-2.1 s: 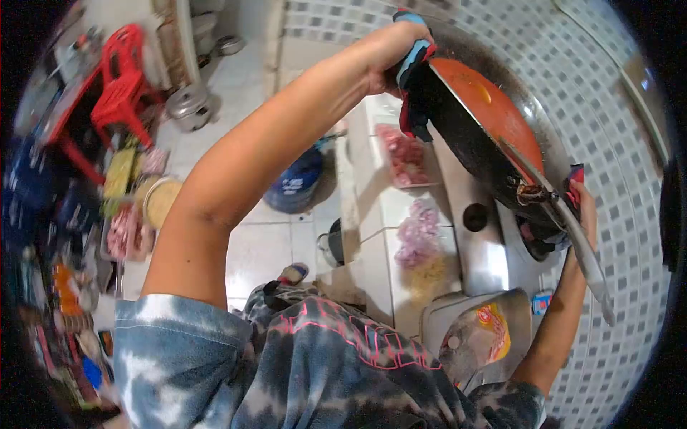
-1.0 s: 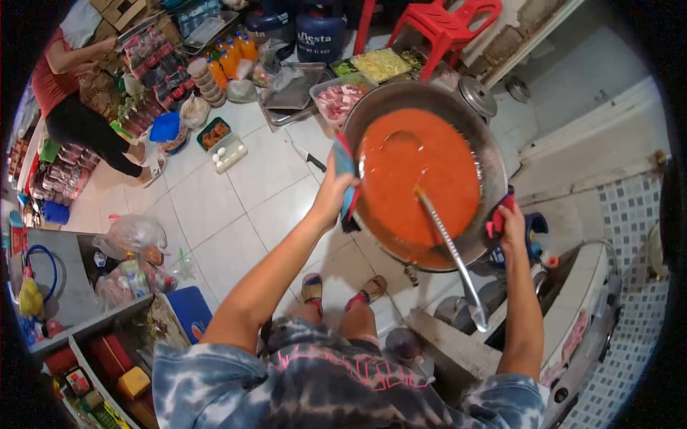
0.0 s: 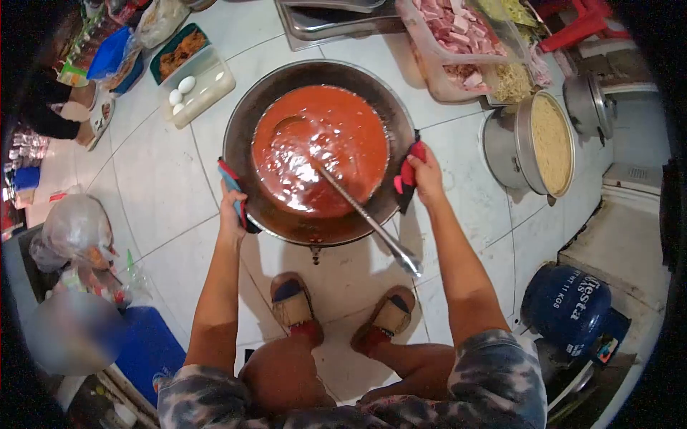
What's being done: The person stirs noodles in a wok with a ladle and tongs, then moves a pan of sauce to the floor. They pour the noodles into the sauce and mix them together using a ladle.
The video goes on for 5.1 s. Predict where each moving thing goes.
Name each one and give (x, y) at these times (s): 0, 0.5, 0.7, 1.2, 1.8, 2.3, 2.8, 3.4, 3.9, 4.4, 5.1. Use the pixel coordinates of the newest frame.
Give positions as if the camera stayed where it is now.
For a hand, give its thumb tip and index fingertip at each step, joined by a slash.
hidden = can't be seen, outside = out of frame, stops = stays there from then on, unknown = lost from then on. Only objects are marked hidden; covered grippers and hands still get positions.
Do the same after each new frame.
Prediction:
large metal wok of red sauce: (320, 153) (318, 129) (325, 112) (343, 128) stops
long metal ladle: (346, 196) (346, 196) (346, 196) (346, 196) (346, 196) (346, 196) (346, 196) (346, 196) (346, 196) (365, 150) (300, 171)
navy pot holder with teal and red trim: (235, 193) (245, 167) (251, 146) (216, 125) (452, 259) (490, 179) (466, 76) hidden hidden hidden hidden
red and black pot holder: (410, 174) (402, 141) (414, 124) (519, 183) (470, 264) (505, 192) (501, 123) (504, 229) stops
perforated metal steamer basket: (544, 145) (544, 145) (544, 145) (544, 145) (544, 145) (547, 146) (549, 142) (551, 151) (531, 141) (485, 134) (489, 124)
cooked spaghetti noodles: (551, 144) (551, 144) (551, 144) (551, 144) (551, 144) (550, 145) (554, 141) (553, 150) (531, 140) (483, 137) (488, 125)
left hand: (242, 195)/(239, 171) (249, 166)/(250, 150) (251, 133)/(260, 125) (192, 124)/(228, 112) (477, 228)/(481, 231) (514, 158)/(495, 164) (483, 94)/(461, 94) (457, 191)/(447, 177) (388, 166)/(386, 162) (398, 205)/(398, 193) (219, 240)/(232, 209)
right hand: (409, 156)/(413, 140) (401, 123)/(401, 112) (417, 104)/(416, 97) (556, 185)/(545, 163) (583, 237)/(569, 227) (555, 189)/(544, 191) (555, 189)/(547, 187) (551, 209)/(547, 203) (563, 215)/(553, 199) (555, 187)/(546, 162) (561, 124)/(556, 100)

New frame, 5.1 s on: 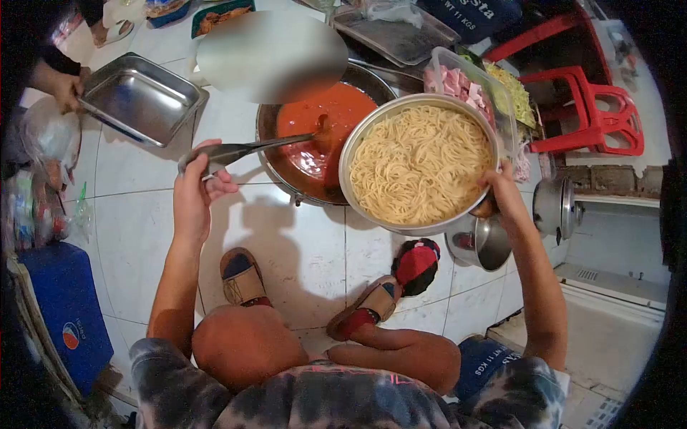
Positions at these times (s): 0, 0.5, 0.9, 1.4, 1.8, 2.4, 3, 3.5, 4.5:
long metal ladle: (268, 144) (289, 205) (291, 186) (309, 165) (338, 221) stops
perforated metal steamer basket: (421, 164) (419, 148) (423, 148) (425, 149) (424, 152) (423, 148) (464, 118) (470, 109) (466, 93)
cooked spaghetti noodles: (419, 164) (426, 157) (427, 158) (429, 159) (435, 149) (405, 148) (379, 163) (372, 170) (426, 180)
left hand: (198, 153)/(214, 142) (243, 260)/(232, 255) (249, 249)/(247, 226) (301, 203)/(295, 167) (441, 174)/(456, 121) (409, 131)/(415, 103) (363, 103)/(367, 81) (364, 117)/(350, 112) (404, 118)/(403, 100)
right hand: (483, 177)/(489, 162) (482, 131)/(486, 98) (483, 122)/(480, 91) (487, 120)/(486, 86) (483, 111)/(481, 86) (468, 100)/(468, 81) (525, 72)/(512, 39) (529, 76)/(514, 35) (567, 99)/(567, 56)

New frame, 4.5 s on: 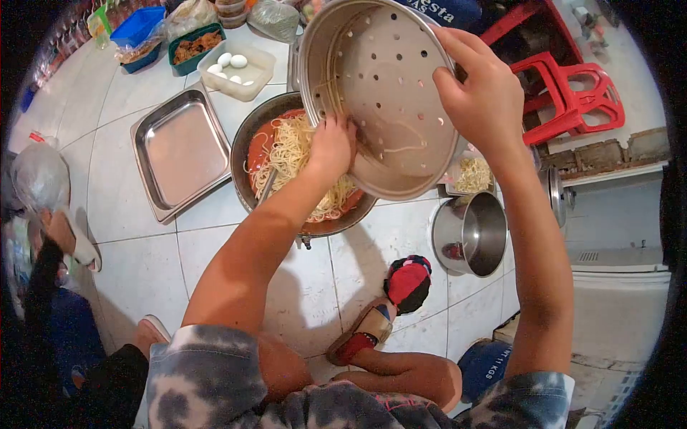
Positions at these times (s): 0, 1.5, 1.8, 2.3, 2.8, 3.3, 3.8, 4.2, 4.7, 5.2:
perforated metal steamer basket: (380, 100) (346, 99) (367, 109) (363, 115) (377, 130) (358, 119) (355, 107) (346, 82) (394, 109) (508, 235)
left hand: (347, 136)/(345, 120) (251, 86)/(294, 87) (263, 83)/(292, 88) (389, 179)/(396, 166) (331, 171)/(328, 165) (350, 168)/(345, 141) (334, 176)/(337, 160) (277, 104)/(297, 103) (288, 95)/(313, 101) (255, 175)/(256, 169)
right hand: (448, 68)/(435, 29) (400, 139)/(362, 116) (427, 126)/(400, 96) (449, 115)/(445, 78) (452, 123)/(438, 83) (430, 122)/(390, 80) (414, 101)/(372, 72) (421, 124)/(371, 99) (469, 165)/(458, 128) (516, 273)/(521, 270)

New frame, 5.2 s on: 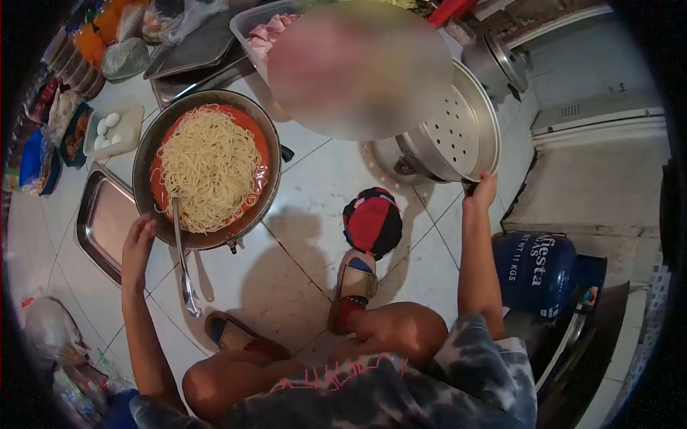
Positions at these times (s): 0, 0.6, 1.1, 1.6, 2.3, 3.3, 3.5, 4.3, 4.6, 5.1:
long metal ladle: (179, 245) (179, 251) (196, 206) (194, 172) (240, 196) (265, 196) (260, 190) (229, 124) (225, 101) (257, 152)
red and black pot holder: (372, 222) (372, 222) (372, 222) (372, 222) (372, 222) (363, 213) (359, 204) (187, 260) (186, 253) (174, 245)
perforated metal steamer basket: (453, 127) (438, 129) stops
left hand: (148, 225)/(150, 216) (191, 272)/(190, 273) (238, 241)/(232, 231) (227, 284)/(230, 281) (273, 286)/(272, 273) (357, 226)/(355, 224) (345, 245)/(342, 235) (170, 255)/(184, 241) (175, 245)/(173, 236) (164, 237)/(166, 228)
right hand: (484, 167)/(491, 160) (481, 195)/(485, 196) (200, 218)/(207, 200) (227, 194)/(228, 182) (265, 228)/(273, 220) (290, 195)/(273, 216) (282, 194)/(272, 210) (274, 154)/(265, 137) (253, 120)/(249, 108) (256, 160)/(261, 155)

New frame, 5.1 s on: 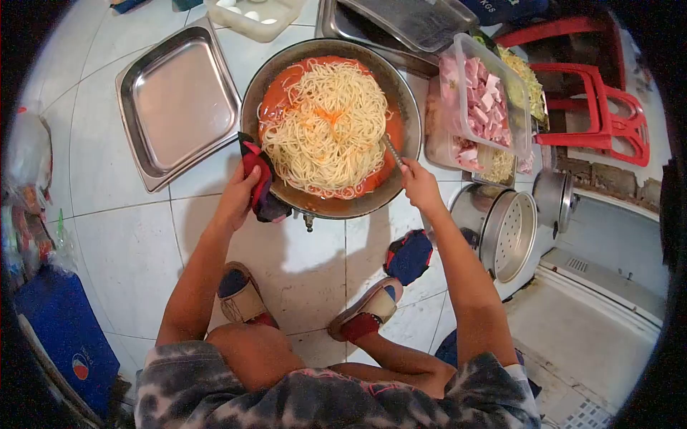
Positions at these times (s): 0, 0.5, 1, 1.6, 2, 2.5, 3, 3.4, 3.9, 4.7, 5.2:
long metal ladle: (395, 154) (393, 156) (386, 199) (382, 195) (370, 177) (415, 164) (406, 99) (383, 130) (389, 167) (381, 182) (378, 150)
red and black pot holder: (261, 180) (264, 187) (264, 190) (260, 186) (260, 183) (260, 209) (260, 206) (244, 178) (247, 179) (244, 171) (247, 169)
cooked spaghetti noodles: (326, 129) (322, 136) (324, 140) (319, 137) (317, 129) (318, 135) (315, 129) (311, 127) (310, 140) (313, 130) (313, 121)
left hand: (258, 165)/(258, 153) (247, 166)/(258, 159) (247, 169)/(259, 162) (258, 172)/(254, 155) (254, 165)/(254, 150) (245, 191)/(259, 187) (239, 184)/(259, 181) (229, 169)/(243, 164) (237, 167)/(240, 158) (236, 151)/(239, 144) (240, 151)/(243, 142)
right hand: (403, 168)/(403, 163) (415, 207)/(417, 191) (419, 268)/(421, 248) (399, 248)/(403, 227) (372, 231)/(381, 211) (438, 236)/(442, 212) (422, 141)/(426, 127) (395, 144)/(391, 137) (419, 210)/(417, 193) (405, 233)/(405, 214) (394, 195)/(397, 178)

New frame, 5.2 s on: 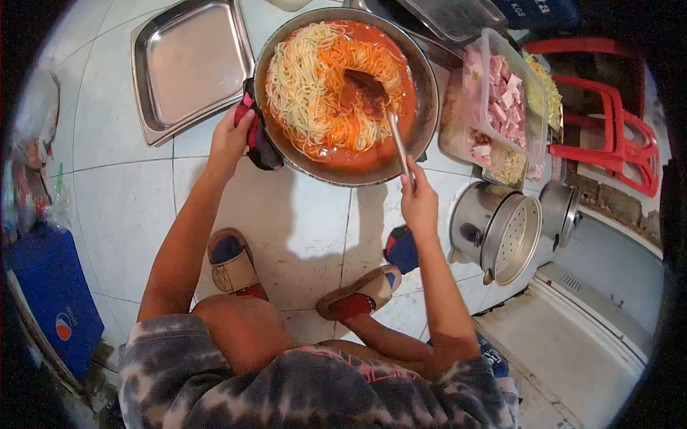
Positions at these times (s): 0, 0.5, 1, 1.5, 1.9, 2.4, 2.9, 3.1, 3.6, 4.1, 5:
large metal wok of red sauce: (346, 97) (344, 96) (342, 95) (344, 97) (346, 97) (346, 97) (347, 98) (346, 95) (347, 90) (347, 90) (330, 127)
long metal ladle: (394, 129) (419, 136) (388, 56) (356, 95) (396, 120) (428, 164) (396, 166) (386, 145) (390, 159) (415, 161) (399, 167)
red and black pot holder: (257, 129) (252, 127) (250, 117) (249, 117) (251, 118) (252, 123) (270, 157) (277, 159) (285, 157) (289, 142) (259, 185)
cooked spaghetti noodles: (331, 90) (326, 94) (327, 91) (327, 107) (337, 114) (343, 110) (350, 107) (345, 97) (344, 91) (345, 93) (333, 126)
left hand: (251, 112)/(255, 104) (242, 108)/(251, 103) (240, 97)/(250, 97) (240, 99)/(251, 99) (244, 97)/(252, 93) (246, 102)/(255, 97) (266, 130)/(274, 116) (273, 126)/(278, 119) (267, 129)/(281, 129) (288, 145)/(288, 134) (260, 187)/(259, 175)
right hand: (405, 178)/(411, 160) (447, 206)/(449, 182) (410, 88)/(409, 75) (407, 116)/(389, 99) (464, 158)/(448, 134) (469, 225)/(468, 204) (423, 221)/(424, 202) (405, 204)/(408, 185) (413, 221)/(416, 198) (426, 231)/(431, 205) (415, 233)/(419, 211)

